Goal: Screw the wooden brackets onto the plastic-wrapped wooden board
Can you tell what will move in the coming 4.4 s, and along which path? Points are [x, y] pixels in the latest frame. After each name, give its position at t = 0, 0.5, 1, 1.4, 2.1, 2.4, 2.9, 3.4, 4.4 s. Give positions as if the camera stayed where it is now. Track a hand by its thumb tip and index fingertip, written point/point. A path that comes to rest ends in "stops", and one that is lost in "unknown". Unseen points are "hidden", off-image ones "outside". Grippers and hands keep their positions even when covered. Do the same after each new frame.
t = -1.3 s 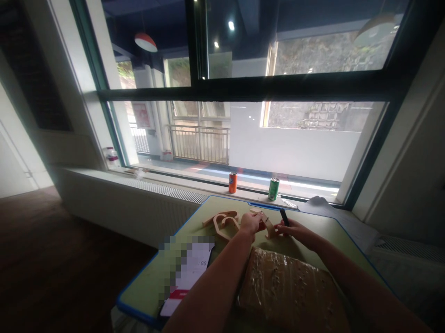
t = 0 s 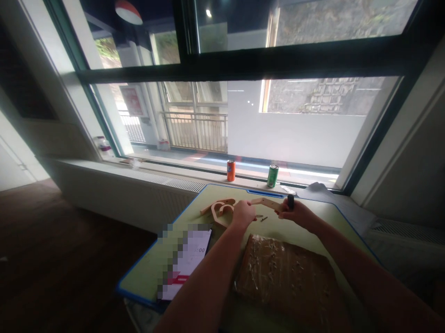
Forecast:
black-handled screwdriver: [279, 227] [279, 247] [290, 216] [273, 221] [276, 222] [279, 220] [284, 217] [318, 225] [267, 232]
wooden bracket: [266, 203] [271, 224] [257, 231] [256, 246] [267, 241] [257, 244] [259, 242] [250, 242] [257, 257]
left hand: [255, 207]/[253, 205] [269, 209]/[268, 205] [264, 228]/[267, 208] [264, 232]/[266, 215] [258, 224]/[253, 210] [247, 236]/[243, 230] [254, 258]/[248, 250] [256, 255]/[257, 245] [245, 258]/[255, 248]

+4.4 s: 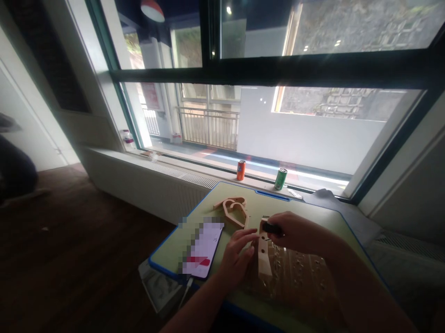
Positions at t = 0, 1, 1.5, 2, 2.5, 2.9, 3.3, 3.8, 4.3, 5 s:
black-handled screwdriver: [274, 229] [262, 235] [261, 240] [260, 241] [264, 236] [264, 234] [270, 234] [259, 236] [262, 243] [262, 239]
wooden bracket: [264, 249] [265, 270] [265, 270] [265, 268] [265, 267] [263, 268] [264, 265] [269, 267] [263, 262] [268, 265]
left hand: [254, 249]/[262, 242] [265, 264]/[266, 254] [264, 264]/[264, 258] [264, 263]/[264, 258] [264, 263]/[265, 258] [263, 259]/[264, 260] [259, 254]/[265, 254] [258, 255]/[269, 253] [260, 259]/[264, 247] [264, 262]/[268, 249]
right hand: [275, 234]/[275, 239] [265, 241]/[268, 246] [270, 240]/[268, 247] [266, 244]/[267, 250] [268, 243]/[270, 248] [266, 245]/[268, 249] [269, 246]/[266, 251] [268, 242]/[265, 246] [265, 244]/[266, 246] [271, 241]/[269, 245]

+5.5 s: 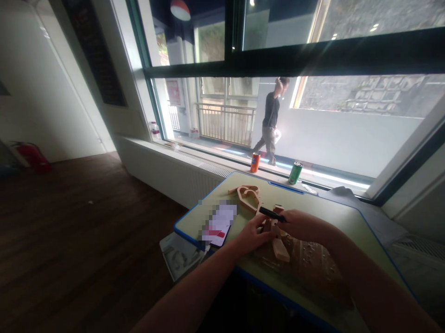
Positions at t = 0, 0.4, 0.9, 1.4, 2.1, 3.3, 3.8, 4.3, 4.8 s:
black-handled screwdriver: [274, 216] [273, 208] [273, 210] [271, 209] [271, 209] [275, 211] [284, 212] [281, 214] [281, 218]
wooden bracket: [277, 240] [274, 239] [272, 239] [272, 240] [272, 242] [272, 245] [277, 250] stops
left hand: [276, 235]/[277, 217] [278, 233]/[278, 218] [276, 235]/[279, 220] [276, 235]/[279, 220] [274, 232]/[279, 221] [276, 234]/[278, 222] [278, 238]/[283, 224] stops
right hand: [278, 223]/[274, 228] [275, 219]/[278, 227] [276, 219]/[279, 228] [274, 220]/[274, 226] [271, 224]/[271, 231] [274, 223]/[273, 228] [282, 225]/[282, 235] [280, 224]/[277, 233] [280, 228]/[279, 236]

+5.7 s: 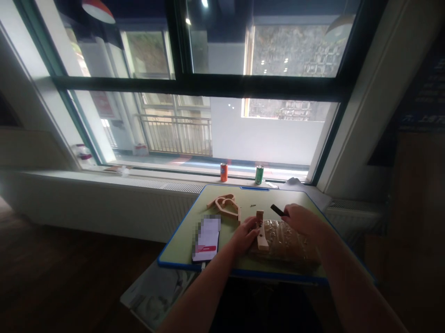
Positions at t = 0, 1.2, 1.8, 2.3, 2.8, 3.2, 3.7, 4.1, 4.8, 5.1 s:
black-handled screwdriver: [280, 212] [268, 197] [270, 198] [269, 200] stops
right hand: [283, 216]/[286, 217] [266, 202]/[269, 187] [267, 201]/[270, 189] [274, 195]/[271, 187] [273, 195]/[269, 186] [272, 195]/[271, 187] [270, 196]/[273, 189] [269, 197]/[272, 188] [272, 195]/[266, 192] [269, 197]/[266, 196]

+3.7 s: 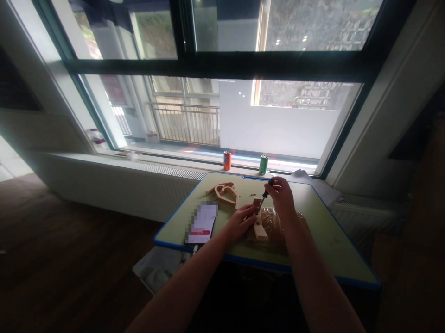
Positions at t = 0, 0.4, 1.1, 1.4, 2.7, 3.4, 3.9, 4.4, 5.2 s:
right hand: [268, 185]/[271, 179] [266, 186]/[271, 178] [270, 185]/[264, 181] [266, 187]/[264, 185] [269, 186]/[262, 184] [262, 189]/[263, 187] stops

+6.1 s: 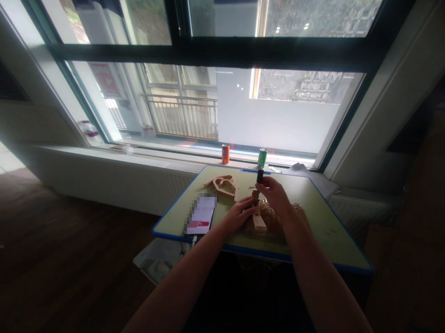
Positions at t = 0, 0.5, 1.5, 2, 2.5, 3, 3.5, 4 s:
left hand: [257, 209]/[263, 200] [257, 209]/[262, 199] [256, 209]/[260, 199] [257, 209]/[262, 199] [256, 209]/[261, 199] [247, 204]/[249, 196] [271, 167]/[260, 172] [261, 176]/[253, 175]

